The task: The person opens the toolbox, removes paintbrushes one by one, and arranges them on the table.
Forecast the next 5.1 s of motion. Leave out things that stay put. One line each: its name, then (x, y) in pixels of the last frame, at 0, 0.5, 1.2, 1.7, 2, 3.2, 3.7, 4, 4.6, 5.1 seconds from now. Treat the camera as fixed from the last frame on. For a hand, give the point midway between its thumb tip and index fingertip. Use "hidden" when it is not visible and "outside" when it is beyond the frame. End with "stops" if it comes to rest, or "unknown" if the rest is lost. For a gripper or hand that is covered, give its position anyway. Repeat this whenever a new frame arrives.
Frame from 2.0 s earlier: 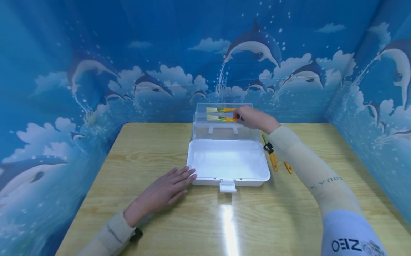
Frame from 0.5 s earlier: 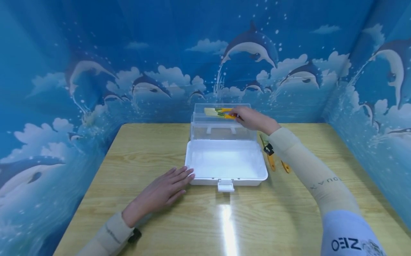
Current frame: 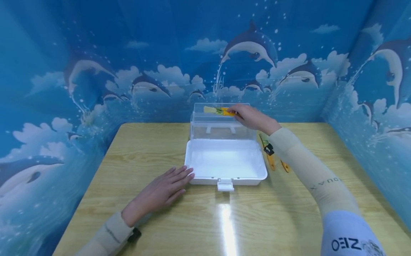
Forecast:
paintbrush with orange handle: (225, 112) (230, 108) (234, 108) (240, 109) (243, 110) (256, 115) (262, 117) (267, 119) (275, 124) (279, 127)
right hand: (229, 115) (235, 110) (239, 111) (245, 112) (248, 113) (260, 118) (266, 120) (271, 123) (278, 127) (282, 132)

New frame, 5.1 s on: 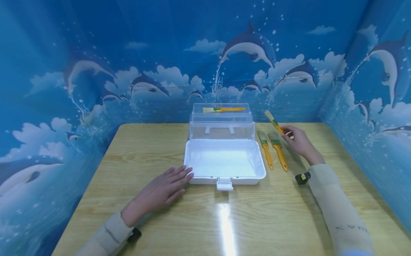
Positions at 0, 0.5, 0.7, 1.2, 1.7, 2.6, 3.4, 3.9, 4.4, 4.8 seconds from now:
paintbrush with orange handle: (277, 127) (282, 131) (284, 133) (286, 136) (290, 145) (291, 150) stops
right hand: (280, 131) (285, 136) (286, 137) (287, 141) (290, 146) (292, 152) stops

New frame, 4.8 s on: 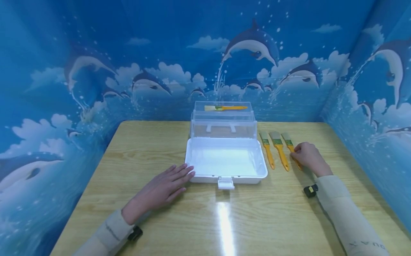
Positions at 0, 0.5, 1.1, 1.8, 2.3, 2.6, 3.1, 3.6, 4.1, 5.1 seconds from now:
right hand: (293, 153) (293, 147) (282, 142) (265, 134) (255, 124) (250, 121) (243, 115) (238, 112) (235, 108) (228, 107)

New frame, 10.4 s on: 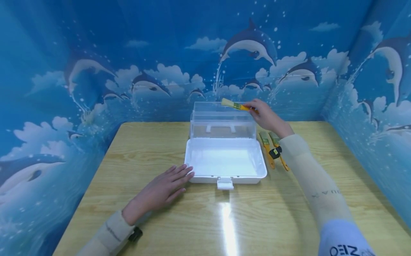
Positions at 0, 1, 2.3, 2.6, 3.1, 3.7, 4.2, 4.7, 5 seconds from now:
paintbrush with orange handle: (242, 107) (252, 112) (274, 129) (280, 132) (291, 139) (296, 142) (301, 144) (305, 146) (306, 147)
right hand: (245, 109) (255, 113) (278, 132) (283, 136) (292, 141) (298, 144) (303, 146) (305, 146) (307, 147)

